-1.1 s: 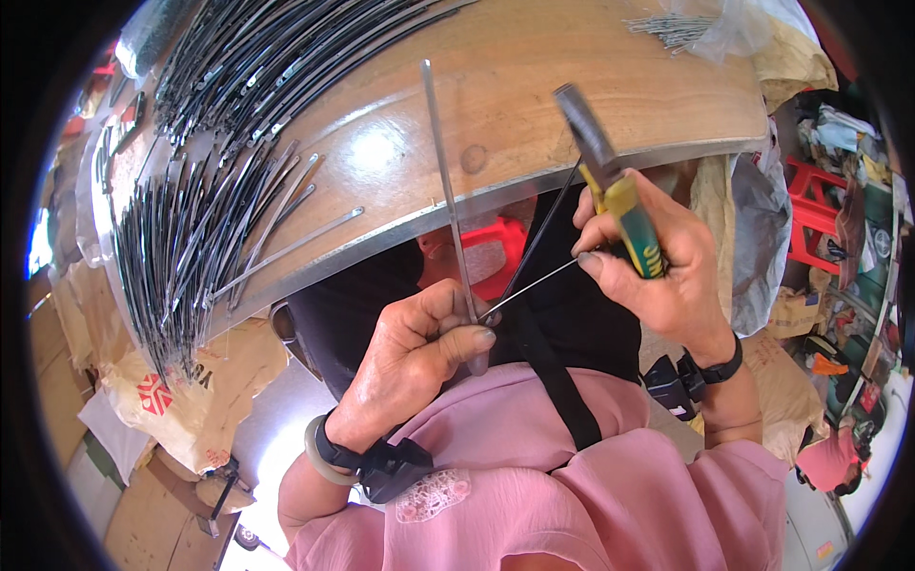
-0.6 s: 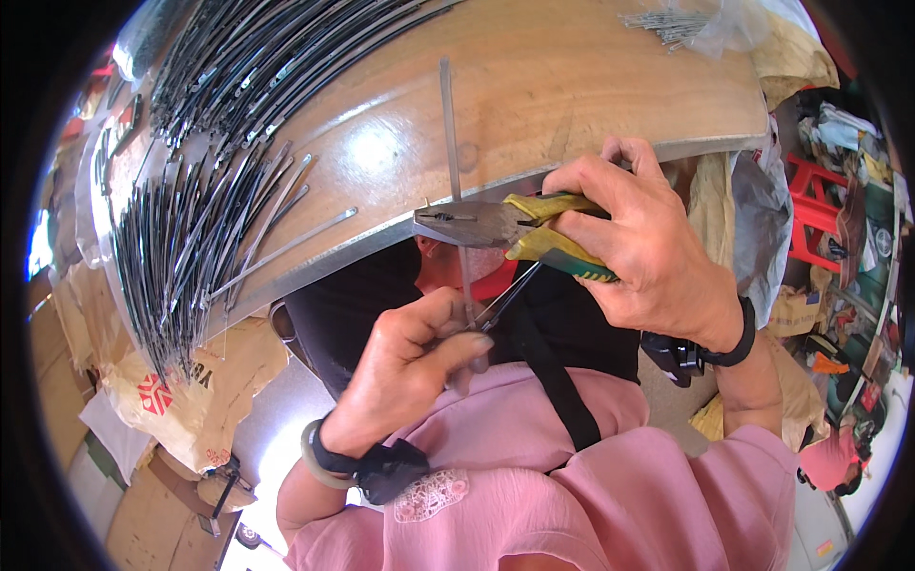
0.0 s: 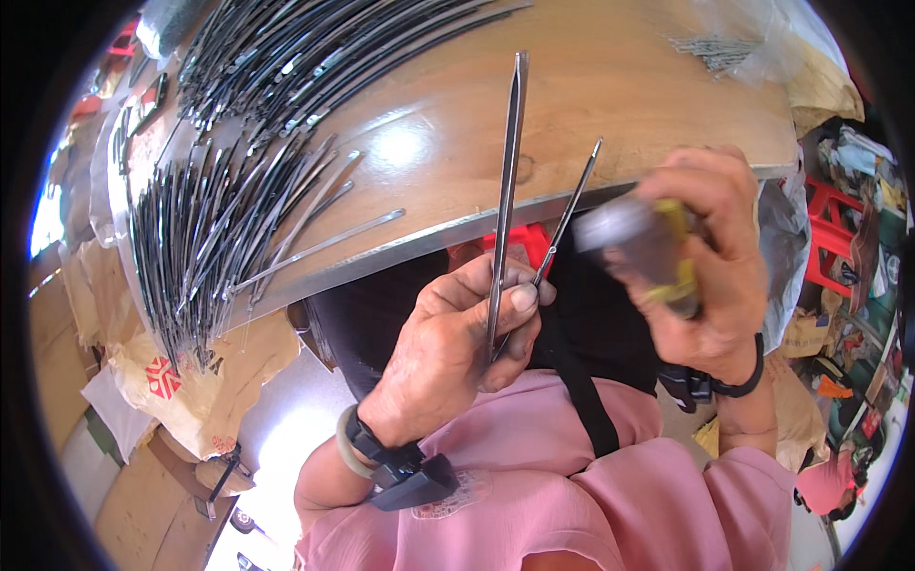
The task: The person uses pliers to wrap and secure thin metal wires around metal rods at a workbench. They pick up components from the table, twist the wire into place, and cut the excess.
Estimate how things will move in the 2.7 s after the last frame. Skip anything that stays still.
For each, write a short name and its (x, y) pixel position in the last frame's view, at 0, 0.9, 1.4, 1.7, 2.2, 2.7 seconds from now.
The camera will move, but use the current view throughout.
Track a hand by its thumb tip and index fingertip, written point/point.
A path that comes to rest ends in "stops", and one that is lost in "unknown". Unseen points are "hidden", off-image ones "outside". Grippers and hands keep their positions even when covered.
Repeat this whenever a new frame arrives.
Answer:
yellow and green handled pliers: (655, 243) (486, 307) (399, 253) (421, 289) (507, 119) (529, 79)
hinged metal rod assembly: (503, 236) (416, 332) (275, 268) (356, 302) (277, 289) (265, 223)
left hand: (526, 291)/(535, 292) (404, 324)/(393, 313) (295, 305)/(300, 304) (323, 302)/(326, 299) (253, 291)/(245, 285) (268, 257)/(251, 230)
right hand: (638, 261)/(640, 236) (513, 347)/(500, 314) (414, 350)/(404, 277) (456, 344)/(438, 293) (518, 205)/(518, 144) (547, 137)/(540, 72)

